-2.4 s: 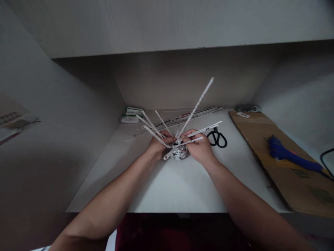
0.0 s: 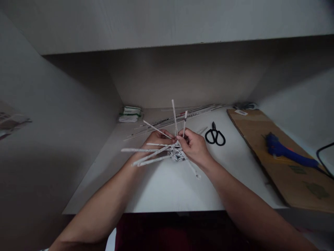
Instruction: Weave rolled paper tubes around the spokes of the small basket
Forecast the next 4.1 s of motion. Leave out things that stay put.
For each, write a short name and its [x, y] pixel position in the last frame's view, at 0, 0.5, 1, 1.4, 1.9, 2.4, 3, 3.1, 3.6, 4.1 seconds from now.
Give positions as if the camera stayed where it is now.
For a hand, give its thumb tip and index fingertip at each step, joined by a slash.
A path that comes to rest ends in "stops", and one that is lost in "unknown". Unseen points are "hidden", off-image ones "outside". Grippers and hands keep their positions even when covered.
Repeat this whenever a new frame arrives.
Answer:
right hand: [179, 137]/[179, 139] [180, 136]/[178, 137] [178, 136]/[177, 137] [178, 135]/[175, 135] [182, 131]/[185, 141] [179, 137]/[174, 137] [184, 140]/[180, 140] [183, 139]/[181, 139] [185, 139]/[184, 141] [188, 140]/[181, 134]

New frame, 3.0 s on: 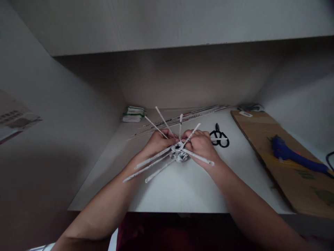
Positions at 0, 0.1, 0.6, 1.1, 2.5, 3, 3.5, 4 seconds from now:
left hand: [180, 140]/[176, 139] [180, 141]/[176, 140] [181, 141]/[177, 141] [181, 143]/[179, 137] [187, 141]/[184, 140] [187, 144]/[183, 141] [185, 140]/[181, 140] [181, 136]/[177, 137]
right hand: [187, 141]/[183, 141] [186, 140]/[184, 140] [188, 140]/[187, 142] [191, 141]/[184, 135] [185, 137]/[186, 136] [182, 136]/[183, 137] [186, 138]/[184, 134] [184, 139]/[182, 137]

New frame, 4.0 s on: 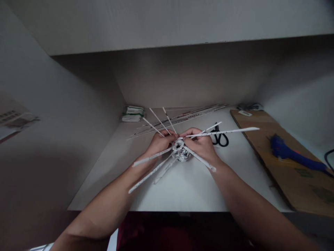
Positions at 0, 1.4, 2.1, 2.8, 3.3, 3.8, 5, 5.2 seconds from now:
right hand: [184, 139]/[181, 137] [183, 136]/[187, 140] [183, 138]/[184, 133] [183, 135]/[185, 134] [183, 134]/[181, 130] [186, 137]/[184, 137] [191, 138]/[186, 137] [186, 135]/[184, 132]

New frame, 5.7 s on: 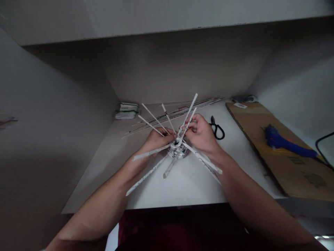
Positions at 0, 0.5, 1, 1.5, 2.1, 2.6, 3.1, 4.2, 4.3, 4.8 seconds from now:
left hand: [178, 136]/[177, 136] [176, 133]/[173, 132] [177, 134]/[174, 131] [177, 134]/[174, 133] [175, 129]/[171, 130] [172, 138]/[175, 130] [174, 132]/[170, 135] [176, 140]/[171, 139] [177, 140]/[172, 139] [178, 140]/[174, 137]
right hand: [184, 130]/[187, 123] [178, 133]/[178, 134] [180, 138]/[175, 136] [180, 137]/[177, 136] [176, 136]/[176, 135] [178, 136]/[179, 135] [175, 138]/[176, 136] [175, 139]/[177, 141] [176, 137]/[178, 141] [179, 135]/[179, 137]

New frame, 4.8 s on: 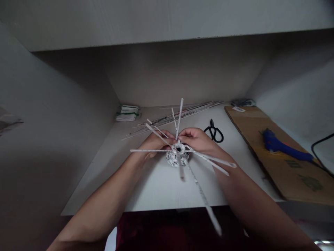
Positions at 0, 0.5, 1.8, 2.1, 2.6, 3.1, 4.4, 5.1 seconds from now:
small woven paper basket with spokes: [178, 155] [179, 155] [175, 145] [175, 147] [176, 150] [178, 153] [172, 148] [173, 150]
left hand: [177, 142]/[174, 140] [181, 142]/[176, 140] [174, 135]/[171, 135] [176, 137]/[172, 137] [177, 136]/[172, 137] [180, 141]/[174, 140] [172, 136]/[173, 133] [175, 137]/[173, 135]
right hand: [178, 138]/[178, 139] [176, 143]/[178, 138] [185, 128]/[185, 134] [176, 134]/[176, 137] [177, 133]/[181, 134] [177, 131]/[180, 133] [174, 136]/[178, 137] [178, 136]/[176, 135]

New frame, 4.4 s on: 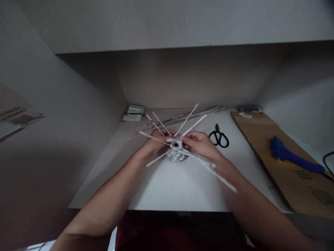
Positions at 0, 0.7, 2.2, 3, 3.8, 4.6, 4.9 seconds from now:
small woven paper basket with spokes: [177, 150] [178, 152] [181, 160] [179, 150] [178, 147] [180, 152] [181, 153]
left hand: [178, 138]/[179, 136] [181, 139]/[178, 137] [186, 146]/[182, 145] [182, 136]/[174, 136] [178, 134]/[177, 129] [183, 140]/[182, 137] [184, 141]/[181, 140]
right hand: [180, 138]/[183, 140] [183, 139]/[182, 138] [188, 130]/[190, 133] [184, 135]/[183, 136] [181, 135]/[180, 135] [183, 134]/[186, 141] [185, 132]/[188, 141]

